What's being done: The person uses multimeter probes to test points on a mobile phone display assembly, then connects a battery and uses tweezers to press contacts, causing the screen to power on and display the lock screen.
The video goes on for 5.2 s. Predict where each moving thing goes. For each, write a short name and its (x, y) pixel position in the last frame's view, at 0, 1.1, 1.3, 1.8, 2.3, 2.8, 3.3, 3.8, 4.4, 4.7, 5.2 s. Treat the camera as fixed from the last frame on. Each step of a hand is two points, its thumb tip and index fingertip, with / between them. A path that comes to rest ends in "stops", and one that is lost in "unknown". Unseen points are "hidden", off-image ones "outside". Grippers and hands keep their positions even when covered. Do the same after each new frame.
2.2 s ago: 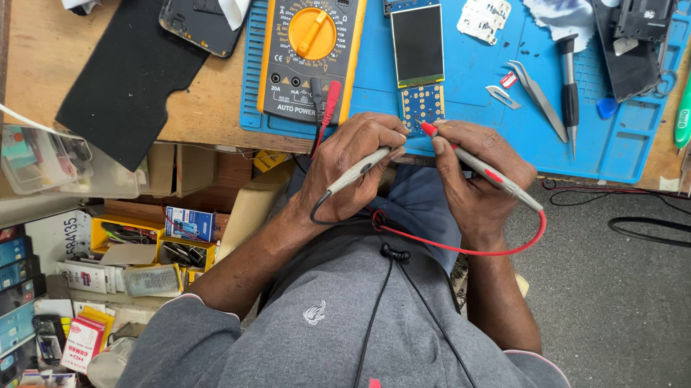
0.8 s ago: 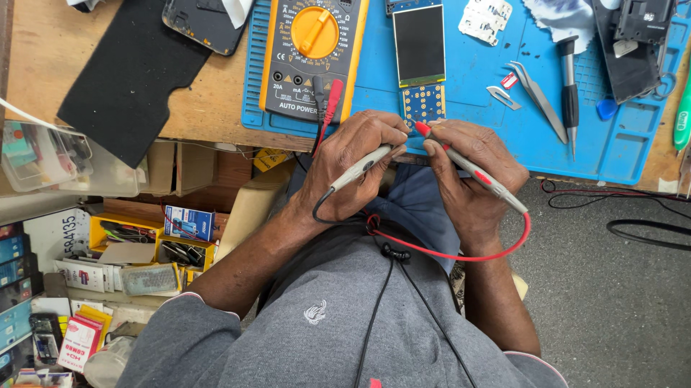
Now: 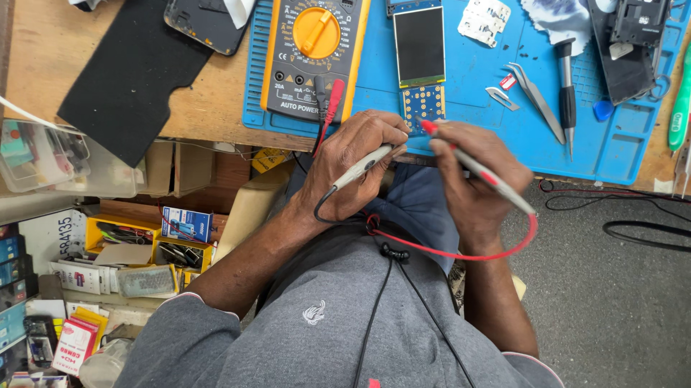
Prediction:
grey multimeter probe with red tip and red lead: (478, 169) (491, 176) (484, 176) (484, 175) (485, 169) (479, 169) (479, 170) (479, 171) (487, 181) stops

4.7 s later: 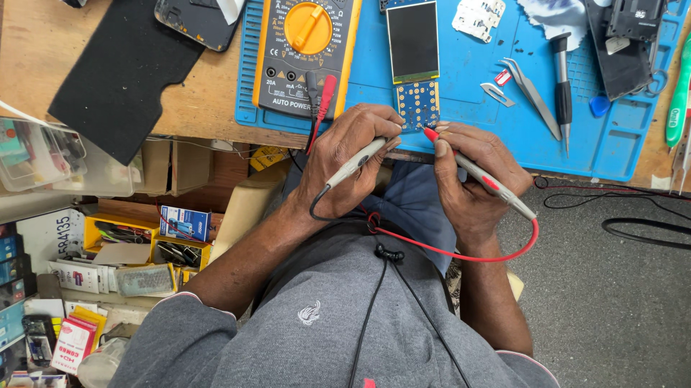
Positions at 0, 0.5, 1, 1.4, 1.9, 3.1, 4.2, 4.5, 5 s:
grey multimeter probe with red tip and red lead: (480, 176) (479, 171) (477, 168) (472, 167) (490, 165) (492, 176) (482, 164) (471, 159) (467, 156)
right hand: (439, 137)/(444, 135) (436, 134)/(442, 128) (434, 133)/(443, 122) (432, 134)/(442, 123) (452, 126)/(457, 121) (453, 137)/(461, 133) (433, 129)/(439, 122) (424, 126)/(428, 121) (423, 124)/(426, 118)

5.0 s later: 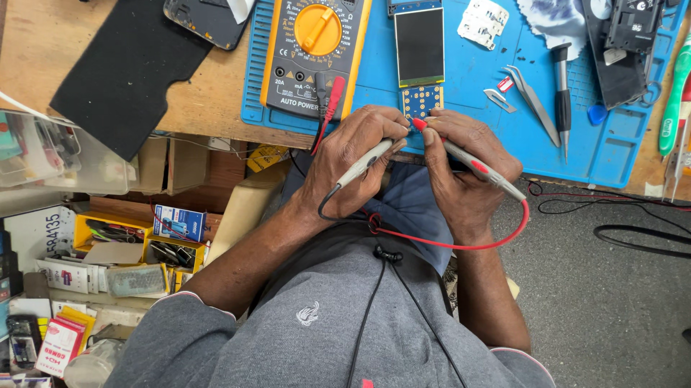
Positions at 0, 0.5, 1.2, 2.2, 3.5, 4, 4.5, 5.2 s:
grey multimeter probe with red tip and red lead: (470, 161) (472, 162) (493, 163) (472, 191) (460, 191) (484, 167) (474, 164) (474, 166)
right hand: (428, 128)/(431, 123) (425, 124)/(430, 117) (453, 136)/(453, 130) (430, 157)/(438, 150) (422, 158)/(429, 150) (440, 132)/(450, 122) (432, 133)/(440, 122) (433, 132)/(441, 123)

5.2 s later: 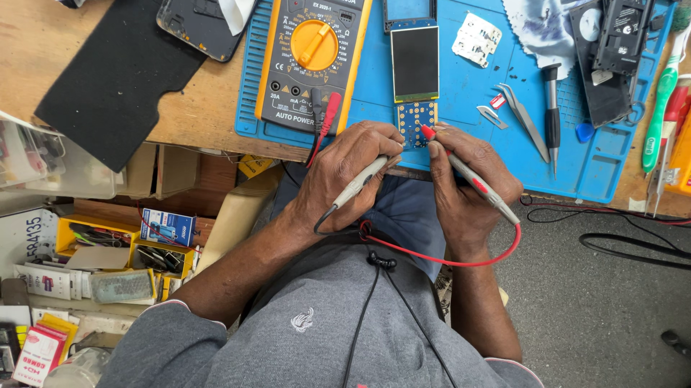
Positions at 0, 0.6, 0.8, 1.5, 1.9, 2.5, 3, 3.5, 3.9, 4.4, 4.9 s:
grey multimeter probe with red tip and red lead: (471, 177) (470, 173) (469, 172) (454, 164) (463, 169) (456, 168) (468, 183) (463, 183) (463, 185) (461, 185) (491, 183)
right hand: (430, 142)/(438, 133) (429, 140)/(439, 131) (426, 136)/(435, 130) (412, 132)/(424, 120) (417, 136)/(427, 124) (416, 139)/(424, 126) (428, 149)/(434, 142) (423, 151)/(429, 145) (421, 151)/(426, 147) (421, 150)/(426, 146) (450, 145)/(459, 139)

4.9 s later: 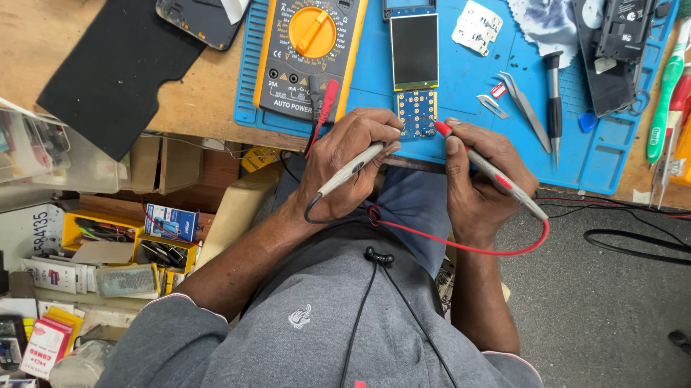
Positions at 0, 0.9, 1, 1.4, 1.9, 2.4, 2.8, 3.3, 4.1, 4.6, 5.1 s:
grey multimeter probe with red tip and red lead: (492, 172) (479, 172) (480, 172) (475, 173) (491, 171) (479, 178) (463, 178) (460, 180) (458, 179) (467, 180) (465, 182)
right hand: (450, 135)/(459, 128) (438, 136)/(446, 130) (437, 137)/(444, 130) (435, 138)/(442, 130) (449, 134)/(459, 126) (436, 143)/(444, 134) (420, 147)/(428, 138) (417, 149)/(426, 140) (416, 148)/(424, 140) (423, 150)/(431, 141) (421, 150)/(429, 144)

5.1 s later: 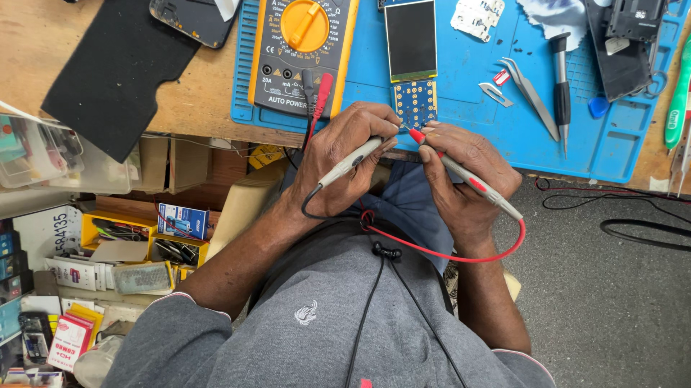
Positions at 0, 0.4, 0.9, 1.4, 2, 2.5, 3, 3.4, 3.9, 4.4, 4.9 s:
grey multimeter probe with red tip and red lead: (468, 176) (465, 177) (492, 169) (483, 173) (479, 174) (478, 174) (478, 175) (475, 175) (481, 177) stops
grey multimeter probe with black lead: (355, 157) (356, 158) (365, 146) (371, 147) (374, 147) (373, 149) (373, 150) (373, 148) (374, 149) (374, 149) (354, 161)
left hand: (392, 143)/(391, 131) (393, 143)/(391, 132) (405, 133)/(400, 121) (408, 135)/(407, 122) (409, 134)/(408, 122) (407, 134)/(408, 123) (410, 133)/(409, 124) (408, 135)/(407, 123) (406, 134)/(408, 121) (408, 134)/(408, 122) (394, 141)/(388, 129)
right hand: (421, 144)/(430, 137) (421, 144)/(430, 137) (448, 133)/(460, 124) (441, 135)/(450, 127) (437, 139)/(444, 131) (436, 140)/(443, 132) (435, 139)/(442, 131) (434, 140)/(442, 132) stops

